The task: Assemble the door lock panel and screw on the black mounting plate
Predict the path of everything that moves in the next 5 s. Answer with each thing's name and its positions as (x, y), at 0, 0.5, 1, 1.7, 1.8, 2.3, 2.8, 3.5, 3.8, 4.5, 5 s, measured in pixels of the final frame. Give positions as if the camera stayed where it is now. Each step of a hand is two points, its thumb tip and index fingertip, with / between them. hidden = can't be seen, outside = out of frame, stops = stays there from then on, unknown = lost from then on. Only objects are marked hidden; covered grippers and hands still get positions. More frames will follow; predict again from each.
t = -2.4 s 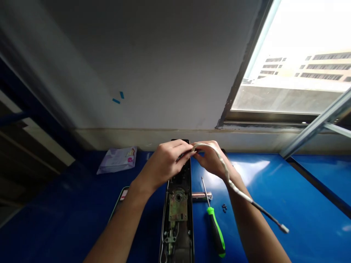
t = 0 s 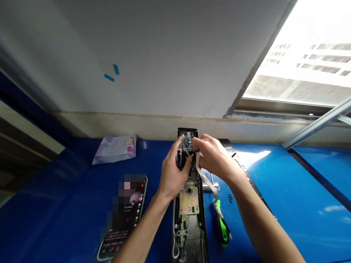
white wrapped cable: (211, 186) (215, 195) (199, 180) (213, 200) (214, 190) (184, 157) (212, 187) (192, 223) stops
black mounting plate: (239, 167) (239, 167) (244, 177) (258, 175) (255, 176) (234, 182) (203, 202) (191, 201) stops
left hand: (190, 156)/(185, 136) (202, 183)/(215, 179) (240, 199)/(240, 203) (213, 202)/(213, 200) (214, 192)/(209, 197) (175, 167)/(175, 170) (161, 167)/(178, 167) (180, 167)/(176, 167) (181, 166)/(178, 168) (183, 166)/(179, 168) (183, 164)/(175, 159)
right hand: (201, 155)/(194, 154) (220, 162)/(213, 155) (242, 178)/(245, 174) (253, 173)/(252, 172) (251, 171)/(248, 172) (228, 174)/(227, 177) (209, 198)/(209, 196) (202, 167)/(195, 163) (201, 167)/(193, 161) (196, 167)/(199, 154) (196, 167)/(197, 150)

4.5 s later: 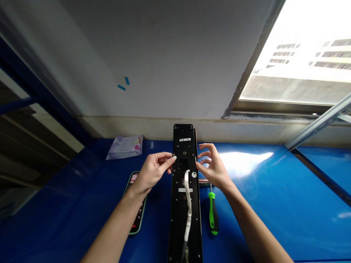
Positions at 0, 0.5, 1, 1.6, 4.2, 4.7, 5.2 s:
green and black screwdriver: (212, 199) (212, 199) (212, 199) (212, 199) (213, 198) (226, 192) (263, 177)
left hand: (180, 159)/(178, 162) (182, 158)/(175, 155) (180, 154)/(174, 145) (180, 159)/(177, 149) unknown
right hand: (194, 162)/(196, 151) (193, 161)/(195, 148) (191, 162)/(195, 148) (188, 158)/(184, 155) (209, 202)/(211, 196) (221, 193)/(223, 186) (263, 178)/(268, 169)

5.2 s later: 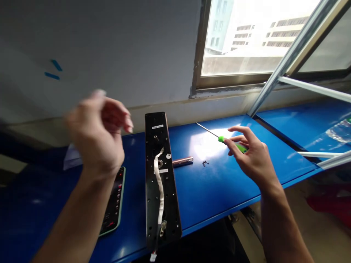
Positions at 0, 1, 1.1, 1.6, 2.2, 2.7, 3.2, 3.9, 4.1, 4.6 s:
green and black screwdriver: (223, 140) (231, 151) (230, 151) (228, 151) (229, 151) (236, 146) (184, 107) (140, 106) (141, 109) (135, 109)
small black screw: hidden hidden hidden hidden (206, 165) (207, 161) (169, 143) (139, 126) stops
left hand: (119, 97)/(139, 114) (199, 165)/(200, 166) (199, 165)/(199, 167) (200, 167)/(201, 169) (198, 169)/(200, 171) (205, 166)/(201, 168) (174, 146)/(175, 147) (159, 152)/(156, 136) (157, 151)/(156, 138) (158, 145)/(148, 133)
right hand: (222, 140)/(227, 132) (227, 144)/(234, 141) (226, 144)/(233, 142) (225, 145)/(232, 141) (227, 145)/(234, 140) (238, 134)/(253, 130) (195, 112)/(203, 67) (163, 122)/(152, 78) (162, 123)/(148, 84) (159, 125)/(137, 88)

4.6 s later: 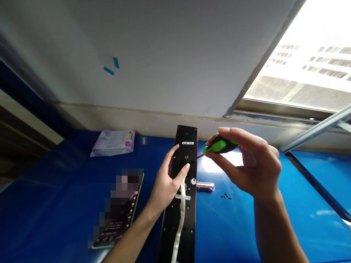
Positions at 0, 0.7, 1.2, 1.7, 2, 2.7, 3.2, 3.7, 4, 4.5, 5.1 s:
green and black screwdriver: (209, 149) (213, 148) (212, 150) (214, 158) (214, 156) (219, 151) (214, 151) (215, 151) (216, 147) (247, 176) (250, 172)
left hand: (188, 164)/(179, 146) (189, 161)/(177, 143) (180, 160)/(176, 143) (178, 161)/(174, 145) (178, 160)/(175, 145) (179, 160)/(174, 145) (181, 161)/(174, 145) (181, 160)/(174, 144) (182, 159)/(175, 143) (224, 180)/(228, 180) (223, 195)/(226, 195)
right hand: (210, 156)/(222, 128) (214, 150)/(229, 120) (223, 143)/(226, 114) (223, 142)/(233, 124) (222, 142)/(231, 123) (220, 139)/(228, 118) (230, 138)/(222, 113) (220, 143)/(218, 119) (217, 139)/(218, 120) (241, 172)/(243, 160) (245, 167)/(247, 155)

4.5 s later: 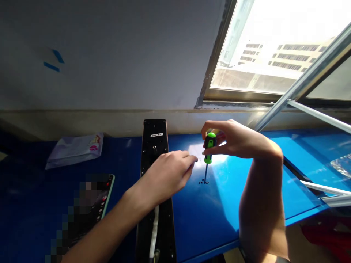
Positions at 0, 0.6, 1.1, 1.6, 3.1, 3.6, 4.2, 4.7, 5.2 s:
green and black screwdriver: (208, 156) (214, 153) (224, 150) (232, 148) (196, 148) (191, 140) (169, 141) (161, 151) (161, 154)
small black screw: hidden hidden (208, 178) (213, 175) (167, 177) (161, 172) (141, 168) (142, 171) (143, 173)
left hand: (192, 166)/(197, 166) (199, 183)/(203, 182) (210, 182)/(207, 181) (212, 181)/(210, 179) (176, 175)/(173, 177) (169, 173)/(168, 173) (162, 175)/(160, 161) (163, 177)/(168, 164) (162, 176)/(168, 167)
right hand: (203, 153)/(205, 142) (210, 149)/(211, 139) (222, 146)/(227, 134) (231, 144)/(237, 132) (205, 140)/(215, 115) (199, 131)/(209, 108) (180, 142)/(184, 100) (172, 153)/(164, 118) (172, 157)/(163, 122)

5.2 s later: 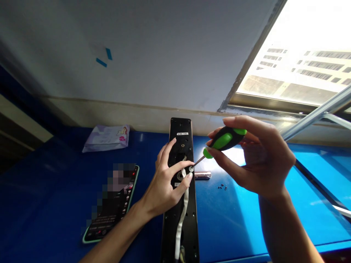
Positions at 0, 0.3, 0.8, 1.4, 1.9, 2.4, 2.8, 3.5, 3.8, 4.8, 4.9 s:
green and black screwdriver: (210, 151) (207, 156) (210, 153) (212, 157) (212, 155) (251, 156) (237, 172) (243, 166) (238, 167) (170, 175) (170, 175)
small black screw: hidden hidden hidden hidden hidden hidden (227, 191) (200, 185) (197, 185) (170, 180) (170, 179)
left hand: (187, 173)/(193, 165) (188, 173)/(193, 166) (187, 173)/(192, 165) (186, 173)/(192, 166) (186, 173)/(193, 166) (189, 172)/(192, 165) (210, 192)/(211, 191) (200, 184)/(203, 185) (200, 183)/(204, 183) (179, 193)/(178, 172) (177, 191)/(178, 174)
right hand: (214, 156)/(228, 120) (204, 161)/(217, 129) (227, 145)/(225, 115) (222, 147)/(227, 124) (228, 149)/(221, 119) (248, 150)/(285, 126) (233, 168)/(236, 153) (245, 156)/(289, 131) (237, 159)/(281, 131) (180, 175)/(170, 146) (178, 174)/(171, 144)

